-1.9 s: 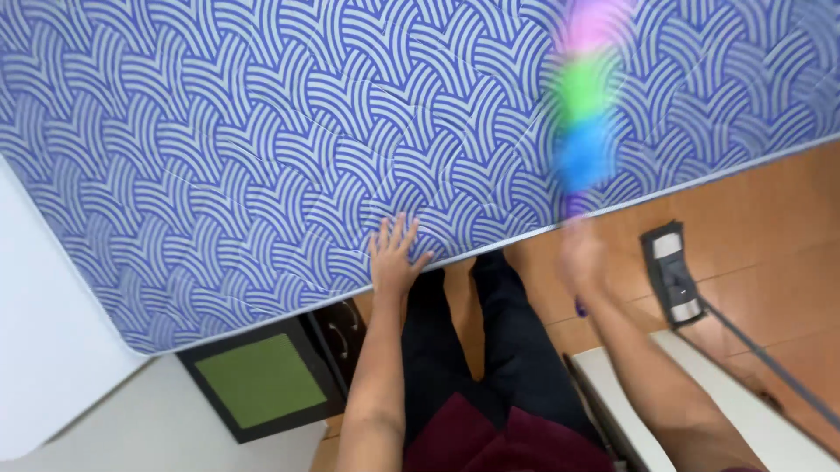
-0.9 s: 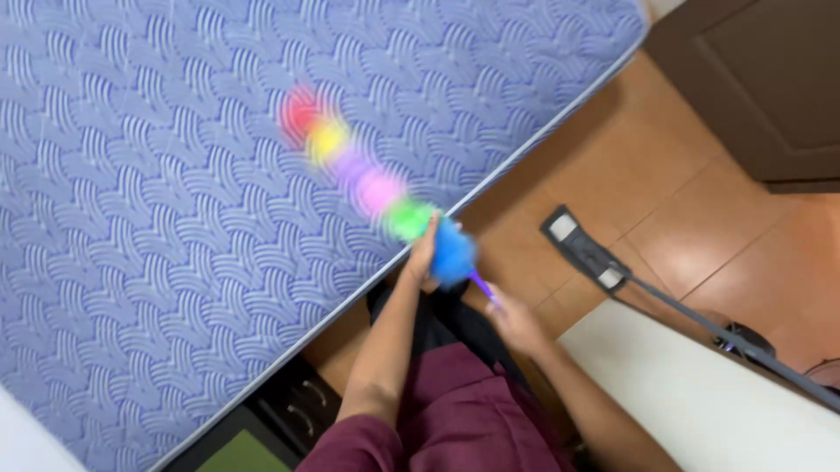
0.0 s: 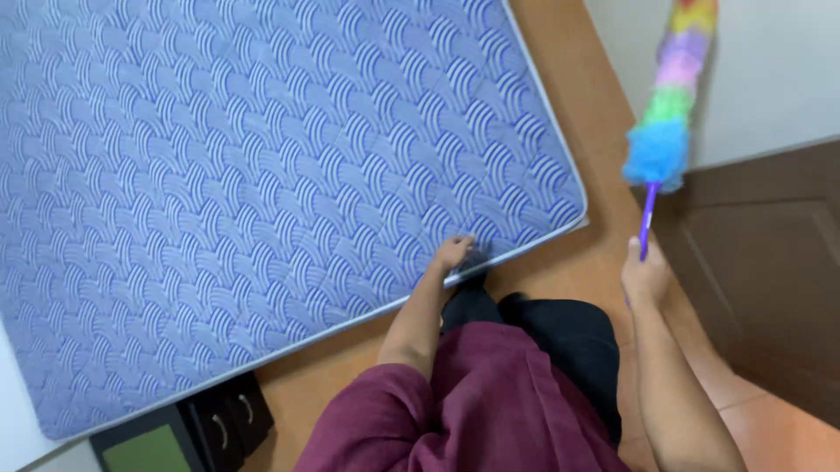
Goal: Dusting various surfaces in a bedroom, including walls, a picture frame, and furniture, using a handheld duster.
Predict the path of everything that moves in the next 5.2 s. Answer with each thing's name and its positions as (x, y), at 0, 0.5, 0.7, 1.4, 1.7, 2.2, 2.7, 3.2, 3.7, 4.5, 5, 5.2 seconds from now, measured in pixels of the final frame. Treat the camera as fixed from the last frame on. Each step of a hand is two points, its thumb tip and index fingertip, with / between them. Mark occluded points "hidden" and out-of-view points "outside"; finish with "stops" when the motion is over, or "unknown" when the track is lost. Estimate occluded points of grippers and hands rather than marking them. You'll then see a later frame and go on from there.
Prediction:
rainbow feather duster with purple handle: (669, 110) (495, 190) (480, 210) outside (410, 16) outside (456, 80) outside (357, 95) outside outside outside
left hand: (475, 236)/(474, 249) (497, 185)/(512, 184) (482, 205)/(497, 207) (507, 187)/(501, 210) (471, 118)/(480, 116) (472, 33)/(477, 41) (469, 42)/(471, 45) (477, 117)/(479, 132) (447, 87)/(445, 110) outside/(444, 25) outside outside
right hand: (633, 237)/(635, 248) (657, 231)/(662, 233) (643, 204)/(650, 200) outside outside outside outside outside outside outside outside outside

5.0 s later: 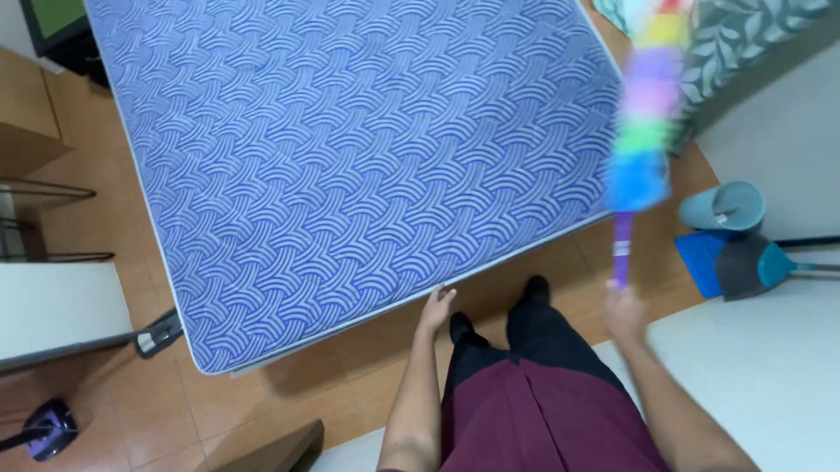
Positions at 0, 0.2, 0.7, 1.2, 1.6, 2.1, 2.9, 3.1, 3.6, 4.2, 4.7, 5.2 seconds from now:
rainbow feather duster with purple handle: (643, 136) (477, 214) (794, 69) (624, 128) (597, 163) outside outside outside outside outside outside (582, 24)
left hand: (453, 286)/(443, 281) (482, 277)/(467, 270) (615, 225)/(592, 221) (623, 134)/(637, 132) (602, 167)/(605, 158) (610, 63)/(601, 59) (584, 46)/(566, 64) (567, 38)/(552, 61) outside/(525, 15) outside outside (548, 4)/(542, 17)
right hand: (609, 282)/(616, 295) (590, 286)/(602, 290) (821, 200)/(817, 218) (797, 169)/(798, 173) (760, 96)/(758, 90) outside outside outside outside outside outside outside

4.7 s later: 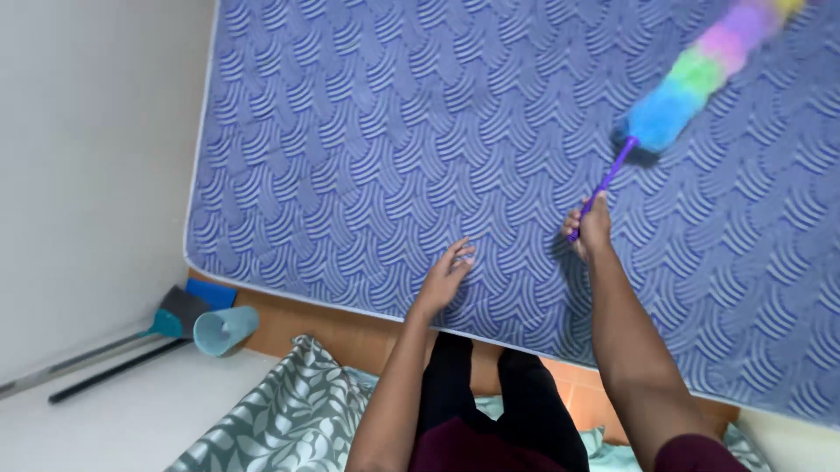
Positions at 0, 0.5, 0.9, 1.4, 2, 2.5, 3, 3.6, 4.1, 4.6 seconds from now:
rainbow feather duster with purple handle: (697, 75) (314, 277) (501, 42) (372, 237) (612, 223) outside (594, 228) outside (755, 130) (529, 271)
left hand: (471, 263)/(468, 239) (394, 291)/(397, 286) (371, 293)/(373, 287) (401, 295)/(391, 286) (555, 311)/(541, 297) (545, 316)/(534, 298) (624, 283)/(614, 279) (614, 322)/(591, 292) (625, 301)/(593, 278) (539, 337)/(518, 327)
right hand: (605, 193)/(584, 200) (448, 264)/(451, 269) (472, 161)/(466, 170) (491, 286)/(505, 287) (646, 369)/(650, 376) outside (663, 365)/(661, 337) outside outside (660, 375)/(652, 351)

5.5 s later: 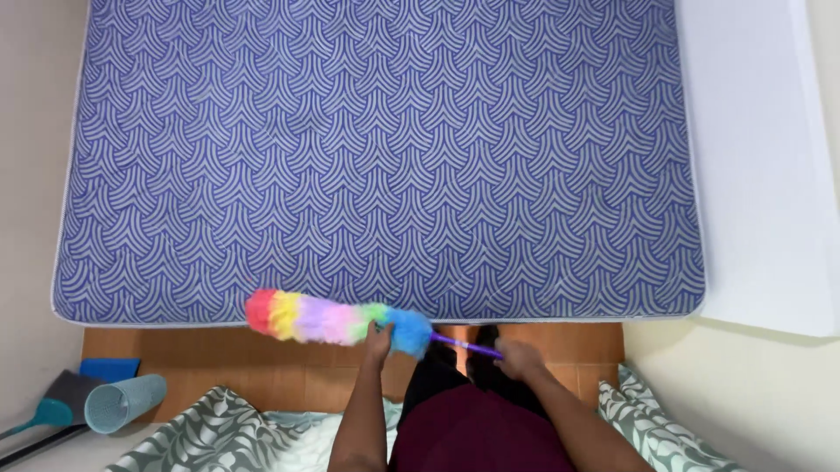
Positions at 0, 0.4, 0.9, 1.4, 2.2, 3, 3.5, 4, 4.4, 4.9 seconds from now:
rainbow feather duster with purple handle: (373, 323) (600, 206) (390, 324) (468, 208) (484, 143) (109, 255) (286, 229) (120, 189) (76, 242) (115, 149)
left hand: (392, 317)/(381, 310) (397, 333)/(396, 327) (393, 341)/(393, 336) (304, 353)/(309, 349) (275, 337)/(273, 334) (121, 309)/(130, 309) (137, 365)/(147, 366) (78, 339)/(91, 339) (22, 308)/(36, 307) outside/(15, 259)
right hand: (497, 363)/(501, 354) (614, 334)/(624, 334) (539, 324)/(538, 317) (435, 314)/(446, 322) (475, 247)/(473, 271) (197, 318)/(220, 317) (253, 343)/(254, 349) (160, 312)/(181, 316) (90, 351)/(104, 352) (85, 253)/(90, 263)

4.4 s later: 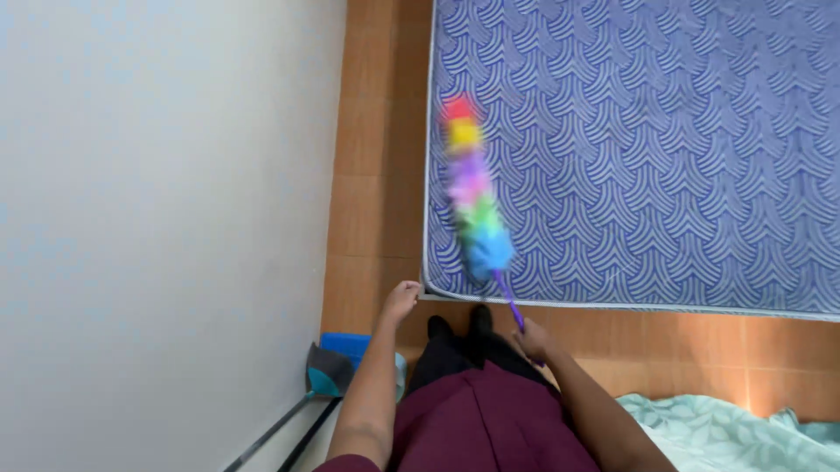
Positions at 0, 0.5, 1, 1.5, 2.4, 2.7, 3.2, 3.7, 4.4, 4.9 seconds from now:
rainbow feather duster with purple handle: (479, 220) (649, 128) (383, 54) (464, 19) outside outside outside outside outside outside
left hand: (418, 283)/(421, 283) (411, 234)/(414, 234) (354, 148)/(359, 151) (370, 57)/(380, 63) outside outside outside outside outside outside
right hand: (510, 327)/(517, 329) (544, 231)/(546, 241) (393, 166)/(398, 186) (424, 101)/(413, 110) outside outside outside outside outside outside

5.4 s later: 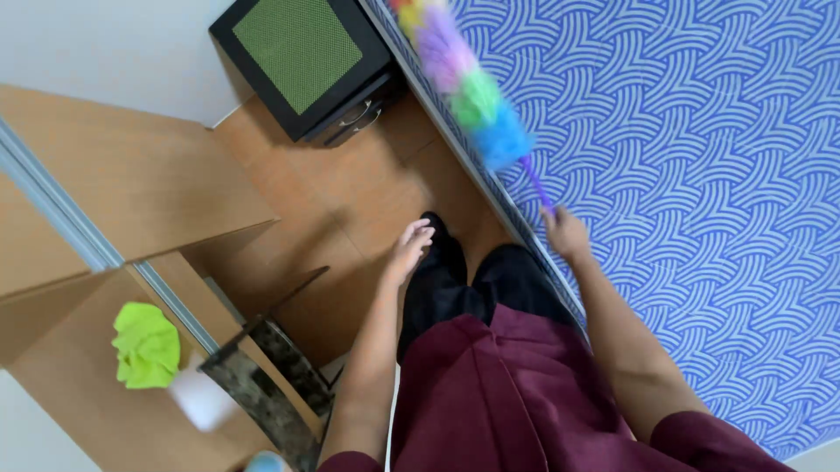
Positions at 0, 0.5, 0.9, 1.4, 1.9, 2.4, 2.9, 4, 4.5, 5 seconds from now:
rainbow feather duster with purple handle: (475, 101) outside outside outside outside outside outside outside outside outside
left hand: (429, 230)/(429, 221) (419, 172)/(418, 168) (429, 121)/(428, 119) outside outside outside outside outside (324, 5)/outside (309, 31)/(300, 21)
right hand: (542, 211)/(554, 215) (494, 127)/(503, 133) (531, 114)/(536, 128) (414, 15)/(406, 37) outside (300, 21)/(308, 23) (206, 93)/(210, 94) (429, 9)/outside (433, 77)/(433, 56) (434, 69)/(434, 53)

